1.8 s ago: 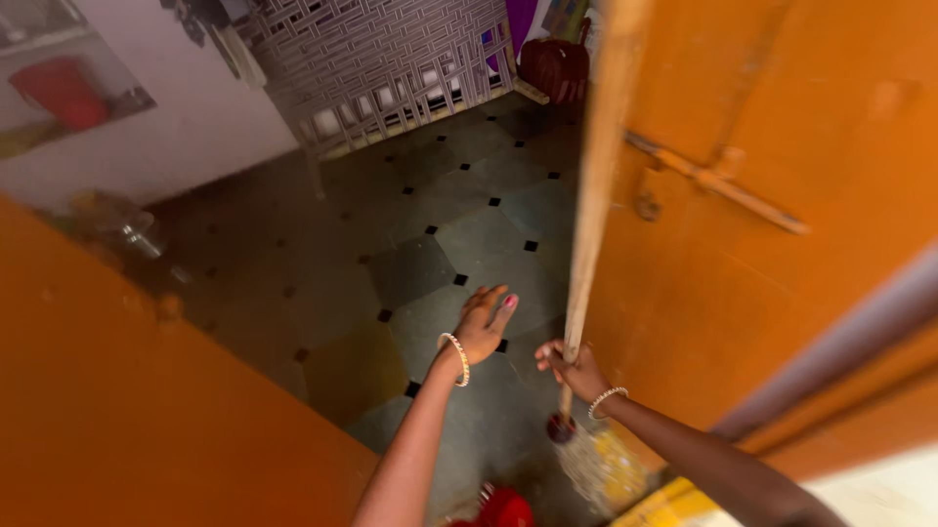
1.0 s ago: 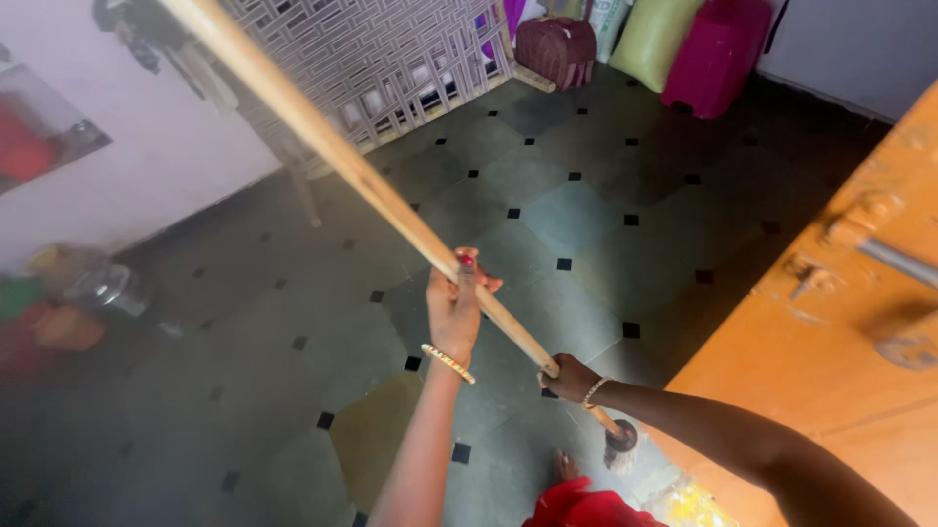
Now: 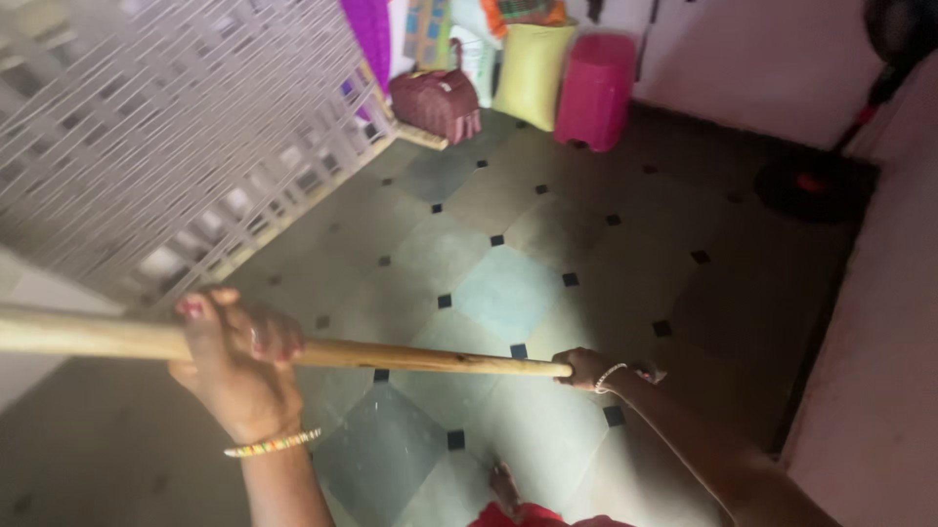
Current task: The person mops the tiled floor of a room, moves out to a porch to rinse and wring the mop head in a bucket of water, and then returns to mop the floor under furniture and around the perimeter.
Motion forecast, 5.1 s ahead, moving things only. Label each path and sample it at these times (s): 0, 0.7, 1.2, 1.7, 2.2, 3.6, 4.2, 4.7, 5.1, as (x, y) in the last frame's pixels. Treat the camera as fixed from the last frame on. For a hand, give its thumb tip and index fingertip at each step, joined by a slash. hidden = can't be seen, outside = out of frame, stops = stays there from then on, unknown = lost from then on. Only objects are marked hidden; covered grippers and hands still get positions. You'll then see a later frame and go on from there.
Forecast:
wooden-handled string mop: (440, 362) (491, 217) (563, 83) (587, 90) (594, 66) outside (702, 5) (693, 15) (682, 21)
left hand: (191, 305)/(226, 301) (362, 86)/(384, 95) (469, 18)/(483, 36) (571, 48)/(573, 51) (568, 0)/(575, 14) outside outside outside outside
right hand: (556, 386)/(558, 379) (594, 308)/(600, 301) (628, 124)/(635, 100) (574, 130)/(588, 116) (593, 110)/(599, 106) (667, 33)/(670, 34) (692, 53)/(697, 56) (694, 58)/(696, 62) (681, 66)/(681, 66)

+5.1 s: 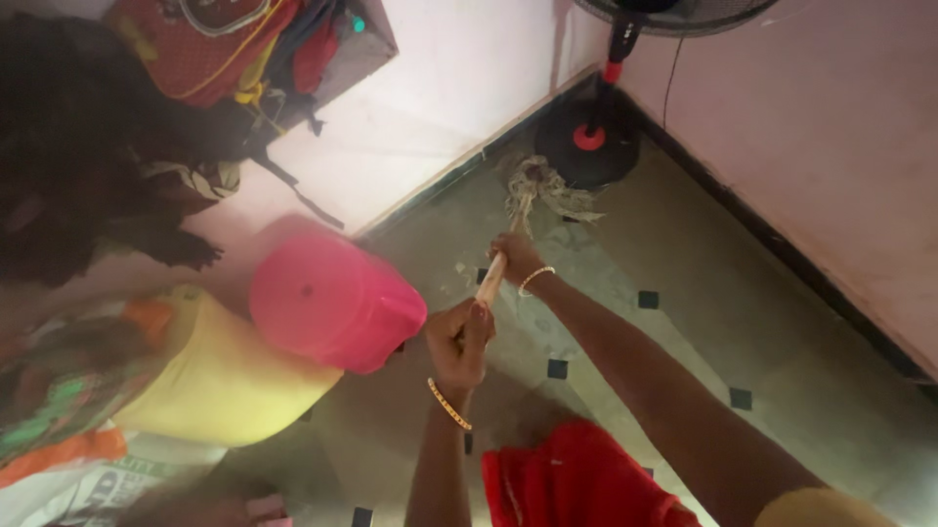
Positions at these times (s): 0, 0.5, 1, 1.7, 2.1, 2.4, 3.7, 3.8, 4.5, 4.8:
wooden-handled string mop: (498, 263) (505, 264) (527, 225) (434, 296) (477, 340) (565, 318) (675, 256) (676, 258) (713, 306) (757, 328)
left hand: (476, 305)/(481, 334) (433, 263)/(464, 292) (555, 258)/(550, 288) (432, 313)/(440, 351) (297, 367)/(344, 383) (489, 327)/(510, 346) (624, 337)/(620, 344) (623, 337)/(619, 344) (626, 368)/(622, 370) (672, 397)/(669, 397)
right hand: (494, 259)/(493, 258) (495, 274)/(497, 266) (514, 227)/(511, 225) (420, 302)/(416, 289) (463, 338)/(471, 327) (549, 313)/(549, 300) (655, 249)/(655, 243) (656, 250)/(657, 245) (692, 294)/(696, 285) (723, 313)/(726, 305)

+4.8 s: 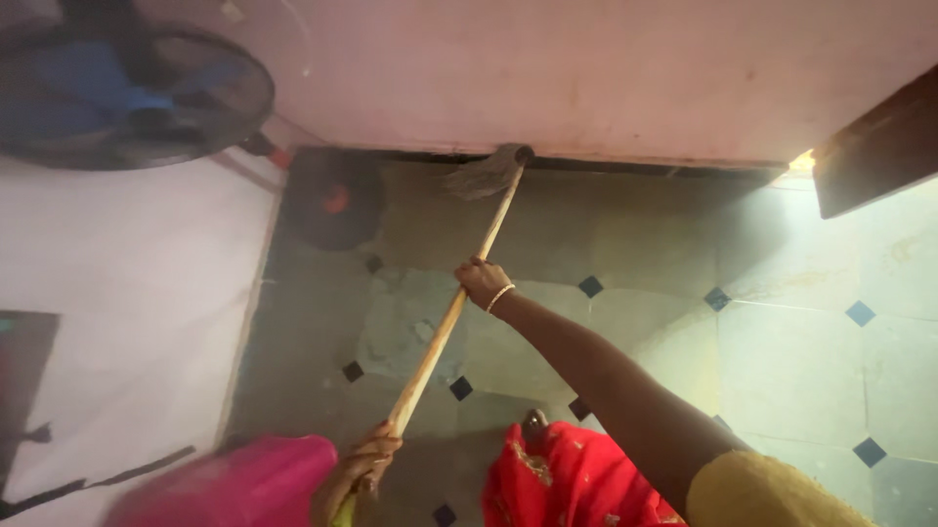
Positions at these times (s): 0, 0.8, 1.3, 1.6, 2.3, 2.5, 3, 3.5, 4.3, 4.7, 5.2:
wooden-handled string mop: (459, 303) (641, 303) (773, 304) (822, 326) (635, 295) (552, 293) (397, 300) (448, 303) (614, 305) (701, 309) (780, 326)
left hand: (367, 466)/(382, 455) (585, 435)/(593, 431) (755, 391)/(752, 374) (874, 393)/(865, 394) (743, 463)/(701, 464) (652, 466)/(613, 471) (443, 424)/(430, 428) (418, 419)/(415, 414) (606, 426)/(590, 432) (675, 401)/(672, 401) (803, 424)/(788, 429)
right hand: (467, 285)/(463, 278) (622, 285)/(619, 278) (749, 289)/(745, 275) (769, 309)/(776, 303) (596, 258)/(595, 255) (520, 261)/(519, 256) (402, 286)/(387, 268) (454, 294)/(451, 279) (598, 285)/(601, 276) (681, 285)/(687, 282) (739, 307)/(747, 301)

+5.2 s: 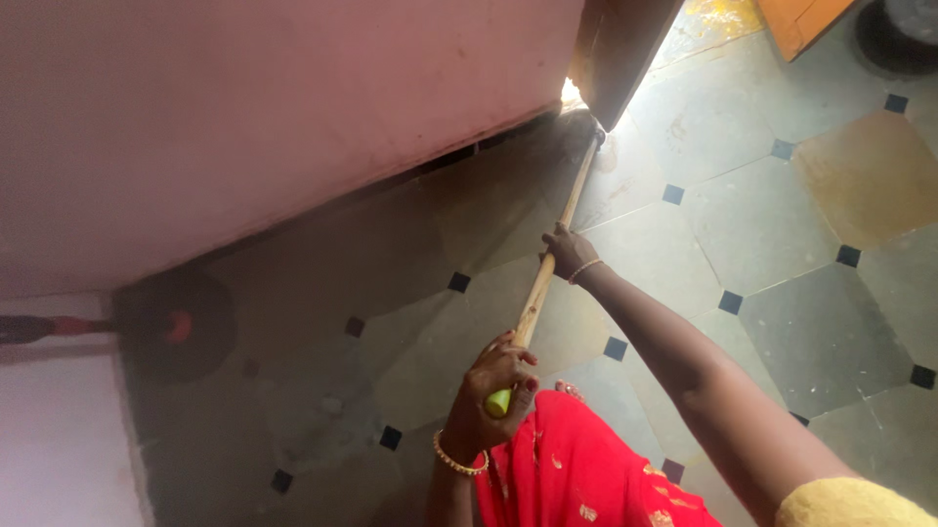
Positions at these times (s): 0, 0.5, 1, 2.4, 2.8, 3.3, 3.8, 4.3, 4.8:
wooden-handled string mop: (547, 271) (420, 330) (239, 496) outside outside outside outside outside outside
left hand: (534, 378)/(528, 388) (416, 502)/(414, 516) outside outside outside outside outside outside outside
right hand: (544, 255)/(547, 246) (429, 305)/(427, 302) (276, 460)/(267, 459) (273, 460)/(267, 456) outside outside outside outside (107, 520)/(99, 519)

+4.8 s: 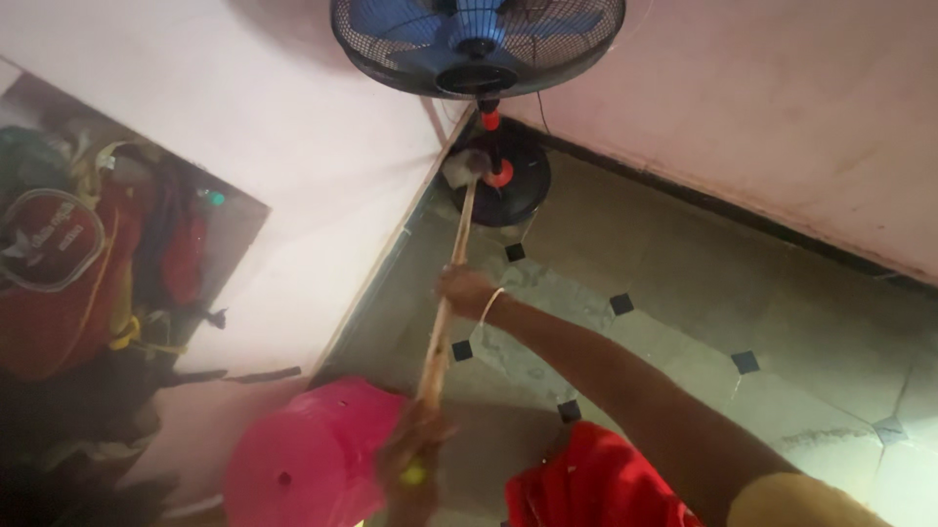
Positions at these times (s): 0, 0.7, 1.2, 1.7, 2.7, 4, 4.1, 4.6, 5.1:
wooden-handled string mop: (446, 307) (481, 310) (548, 333) (561, 280) (560, 334) (392, 402) (368, 439) outside (553, 516)
left hand: (439, 425)/(448, 423) (485, 438)/(494, 432) (576, 478)/(600, 456) (633, 410)/(639, 404) (526, 413)/(542, 410) outside outside outside outside
right hand: (452, 299)/(449, 293) (468, 312)/(467, 303) (521, 329)/(522, 320) (541, 272)/(541, 268) (556, 322)/(558, 312) (397, 374)/(395, 373) (382, 405)/(380, 402) outside (534, 436)/(533, 430)

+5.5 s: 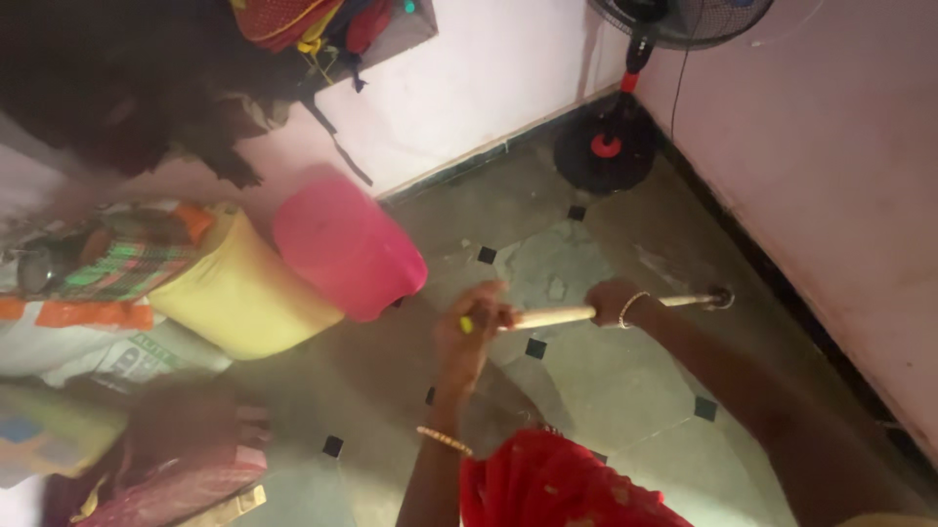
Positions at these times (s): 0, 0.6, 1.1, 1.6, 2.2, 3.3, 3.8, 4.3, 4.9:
wooden-handled string mop: (579, 313) (408, 385) (394, 427) (592, 398) (545, 385) (607, 492) outside outside outside
left hand: (496, 302)/(504, 288) (375, 510)/(348, 464) outside/(301, 521) (534, 443)/(550, 446) (544, 517)/(560, 523) (507, 503)/(525, 518) outside outside outside
right hand: (595, 316)/(593, 310) (418, 352)/(415, 343) (414, 392)/(410, 383) (598, 370)/(599, 366) (532, 359)/(532, 345) (611, 460)/(612, 455) (469, 509)/(467, 505) outside outside

